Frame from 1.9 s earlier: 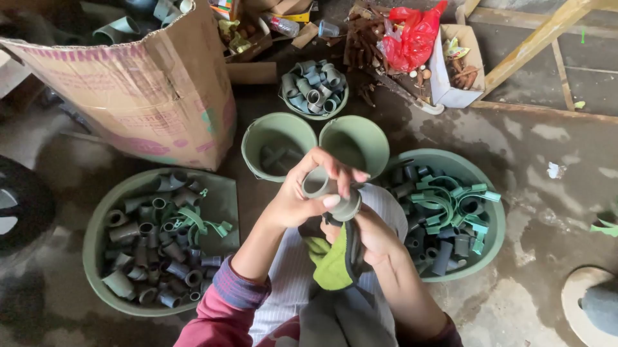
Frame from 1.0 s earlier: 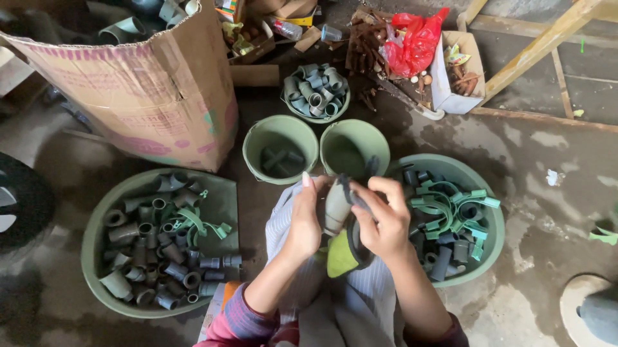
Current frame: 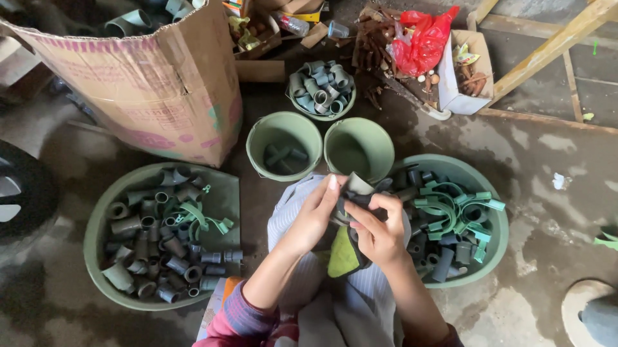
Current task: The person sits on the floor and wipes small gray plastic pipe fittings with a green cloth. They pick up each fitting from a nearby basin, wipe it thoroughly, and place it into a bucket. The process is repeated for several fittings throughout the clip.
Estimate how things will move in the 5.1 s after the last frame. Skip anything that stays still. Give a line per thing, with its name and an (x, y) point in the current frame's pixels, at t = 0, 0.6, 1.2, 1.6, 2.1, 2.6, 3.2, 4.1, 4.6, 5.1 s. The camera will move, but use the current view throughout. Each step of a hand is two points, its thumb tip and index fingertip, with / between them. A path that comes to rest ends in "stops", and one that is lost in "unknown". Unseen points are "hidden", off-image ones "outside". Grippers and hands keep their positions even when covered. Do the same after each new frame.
gray plastic pipe fitting: (353, 193) (344, 191) (348, 183) (338, 180) (339, 187) (334, 190) (331, 187) (331, 196) stops
green and gray cloth: (348, 246) (342, 246) (336, 251) stops
left hand: (333, 177)/(354, 181) (327, 180)/(336, 180) (317, 176)/(345, 172) (323, 172)/(341, 165) (328, 185)/(339, 172) (322, 184)/(330, 173) (315, 183)/(331, 170) (317, 177)/(327, 177) (322, 180)/(341, 175) (323, 188)/(330, 181)
right hand: (354, 221)/(344, 203) (359, 213)/(357, 189) (345, 217)/(341, 194) (343, 216)/(339, 194) (367, 201)/(358, 177) (360, 205)/(354, 179) (332, 219)/(352, 188) (347, 203)/(335, 203) (350, 202)/(339, 192) (348, 209)/(338, 200)

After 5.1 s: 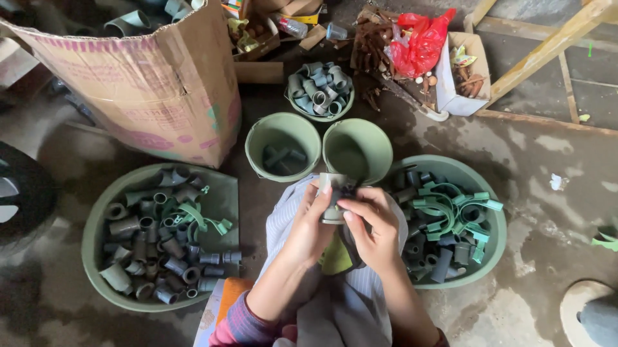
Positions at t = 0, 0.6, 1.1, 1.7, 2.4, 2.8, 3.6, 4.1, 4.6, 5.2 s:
gray plastic pipe fitting: (332, 197) (340, 200) (355, 202) (341, 192) (351, 198) (333, 206) (336, 186) (340, 202) (351, 212) (334, 191)
green and gray cloth: (339, 251) (343, 246) (352, 249) (349, 240) (405, 201) (354, 229) (353, 227) (352, 227) (361, 248) (354, 239)
left hand: (325, 189)/(332, 182) (325, 186)/(348, 185) (348, 195)/(363, 188) (323, 196)/(336, 185) (334, 177)/(360, 183) (317, 176)/(340, 185) (326, 195)/(333, 170) (317, 188)/(329, 160) (385, 226)/(338, 165) (327, 212)/(304, 149)
right hand: (349, 209)/(340, 200) (357, 202)/(353, 196) (378, 194)/(373, 185) (349, 203)/(363, 198) (475, 178)/(463, 140) (345, 217)/(333, 180) (353, 199)/(345, 187) (350, 213)/(360, 182) (392, 186)/(378, 183) (356, 195)/(340, 199)

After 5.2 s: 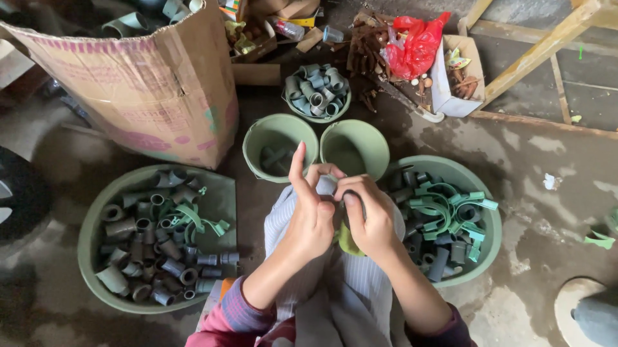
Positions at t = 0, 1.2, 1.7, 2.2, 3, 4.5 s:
gray plastic pipe fitting: (328, 188) (332, 200) (335, 202) (327, 192) (340, 189) (331, 187)
green and gray cloth: (349, 235) (349, 229) (348, 229) (333, 227) (338, 225) (342, 231)
left hand: (321, 208)/(299, 147) (314, 189)/(304, 161) (318, 186)/(319, 152) (304, 158)/(327, 188) (321, 172)/(332, 180) (321, 195)/(321, 161)
right hand: (350, 192)/(335, 196) (340, 219)/(356, 188) (336, 215)/(352, 179) (329, 212)/(347, 198) (339, 204)/(373, 191) (358, 223)/(372, 214)

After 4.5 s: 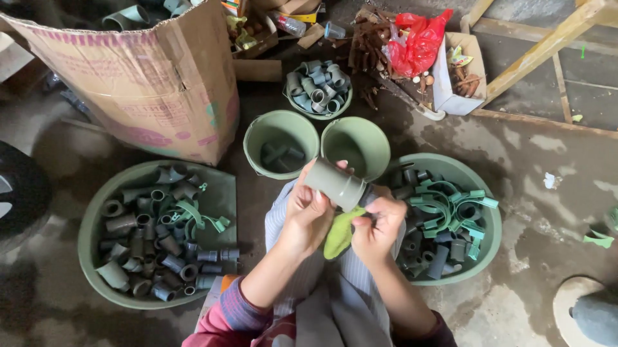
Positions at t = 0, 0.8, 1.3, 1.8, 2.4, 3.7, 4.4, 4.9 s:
gray plastic pipe fitting: (334, 185) (322, 187) (326, 185) (322, 186) (325, 178) (283, 148) (286, 154) (288, 158)
green and gray cloth: (344, 229) (338, 225) (342, 221) (332, 222) (332, 235) (306, 184) (262, 163) (246, 235)
left hand: (324, 193)/(324, 159) (300, 178)/(331, 155) (302, 175)/(322, 154) (306, 171)/(337, 160) (301, 171)/(320, 154) (285, 159)/(275, 156) (248, 200)/(246, 196) (223, 247)/(219, 256)
right hand: (360, 222)/(374, 213) (352, 213)/(356, 210) (363, 198)/(364, 195) (336, 217)/(348, 196) (336, 192)/(343, 177) (292, 159)/(294, 164) (242, 157)/(235, 152) (233, 244)/(226, 246)

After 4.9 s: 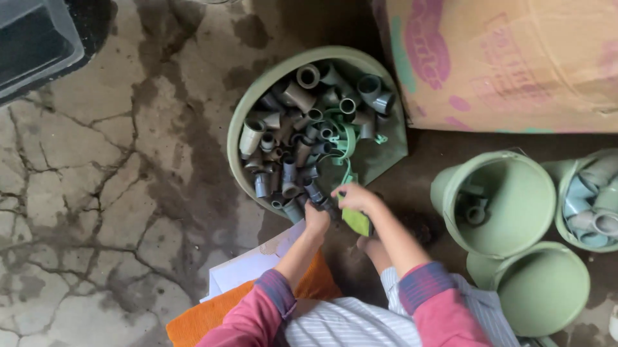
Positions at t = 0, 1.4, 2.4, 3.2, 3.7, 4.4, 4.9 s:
green and gray cloth: (355, 216) outside outside outside outside outside outside
blue-gray plastic pipe fitting: (326, 205) outside outside outside outside outside outside
left hand: (330, 200)/(317, 195) outside/(551, 345) outside outside outside outside outside
right hand: (340, 210)/(331, 198) outside outside outside outside outside outside

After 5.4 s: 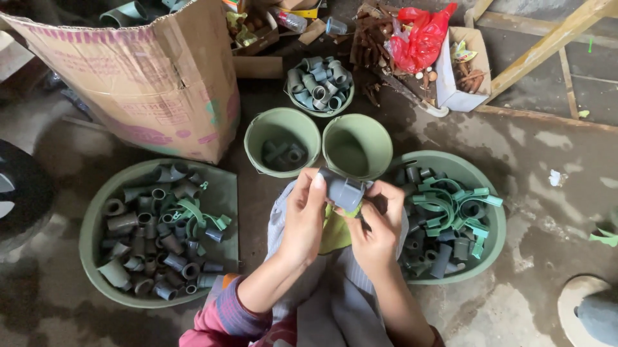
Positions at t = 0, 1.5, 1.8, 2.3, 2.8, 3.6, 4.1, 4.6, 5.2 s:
green and gray cloth: (337, 227) (336, 221) (356, 216) (339, 227) (348, 229) (349, 227) (347, 215) (342, 212) (340, 221)
blue-gray plastic pipe fitting: (341, 190) (337, 206) (348, 201) (337, 211) (348, 206) (363, 202) (360, 207) (345, 218) (342, 208)
left hand: (322, 177)/(335, 182) (315, 187)/(315, 167) (335, 213)/(342, 188) (302, 198)/(313, 182) (319, 214)/(329, 193) (327, 193)/(342, 180) (357, 221)/(370, 222) (365, 231)/(364, 196) (350, 240)/(348, 198)
right hand: (341, 203)/(349, 205) (338, 220)/(350, 199) (372, 203)/(359, 201) (339, 223)/(354, 213) (351, 220)/(352, 217) (362, 216)/(379, 219) (378, 194)/(374, 193) (369, 209)/(355, 202) (346, 234)/(360, 218)

